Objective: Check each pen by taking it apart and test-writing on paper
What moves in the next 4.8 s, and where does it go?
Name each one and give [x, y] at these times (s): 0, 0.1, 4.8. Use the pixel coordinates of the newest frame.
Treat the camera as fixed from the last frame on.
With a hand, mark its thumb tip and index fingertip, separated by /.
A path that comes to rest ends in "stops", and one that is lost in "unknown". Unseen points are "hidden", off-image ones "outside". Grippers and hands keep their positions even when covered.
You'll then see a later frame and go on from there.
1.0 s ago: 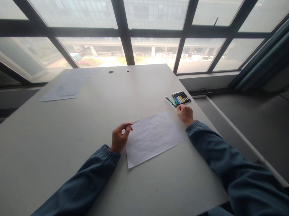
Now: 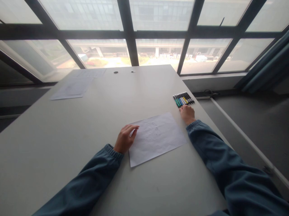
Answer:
left hand: [137, 130]/[140, 128] [136, 131]/[139, 126] [131, 134]/[131, 125]

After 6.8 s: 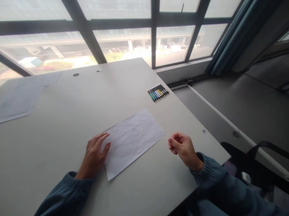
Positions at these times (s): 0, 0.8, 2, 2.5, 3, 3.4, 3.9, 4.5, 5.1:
bunch of black pens with colored grips: [158, 92] [158, 92] [158, 92] [158, 92] [157, 93] [158, 92] [114, 118] [85, 137] [81, 135]
white sheet of paper with scribbles: [131, 140] [131, 140] [140, 138] stops
right hand: [169, 139]/[173, 143] [196, 129]/[197, 125] [147, 138]/[145, 129] [155, 92]/[163, 84] [150, 96]/[158, 83] [157, 96]/[161, 88] [120, 127]/[113, 110] [97, 148]/[87, 128] [113, 123]/[112, 122]

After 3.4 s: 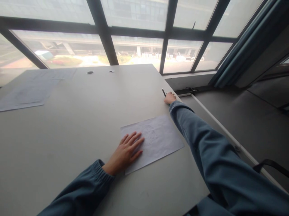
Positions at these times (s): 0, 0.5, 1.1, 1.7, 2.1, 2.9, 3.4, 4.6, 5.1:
bunch of black pens with colored grips: [168, 97] [129, 117] [105, 130] [99, 128] [99, 129] [108, 129] [83, 135] [78, 147] [75, 149]
left hand: [140, 150]/[145, 139] [131, 133]/[129, 119] [109, 123]/[112, 123] [111, 125]/[104, 122] [110, 124]/[105, 122] [119, 128]/[117, 123] [95, 134]/[93, 131] [82, 146]/[70, 136] [54, 158]/[49, 143]
right hand: [166, 101]/[170, 94] [132, 126]/[128, 109] [113, 143]/[107, 123] [126, 122]/[123, 120] [117, 137]/[115, 125] [119, 134]/[117, 128] [119, 135]/[119, 131] [122, 135]/[120, 134] [123, 136]/[119, 133]

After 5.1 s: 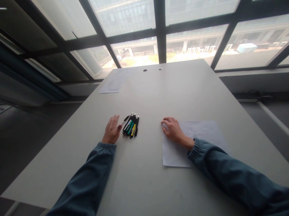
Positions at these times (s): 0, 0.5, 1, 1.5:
left hand: [122, 127]/[120, 116] [135, 127]/[130, 117] [131, 120]/[129, 113] [135, 128]/[130, 116]

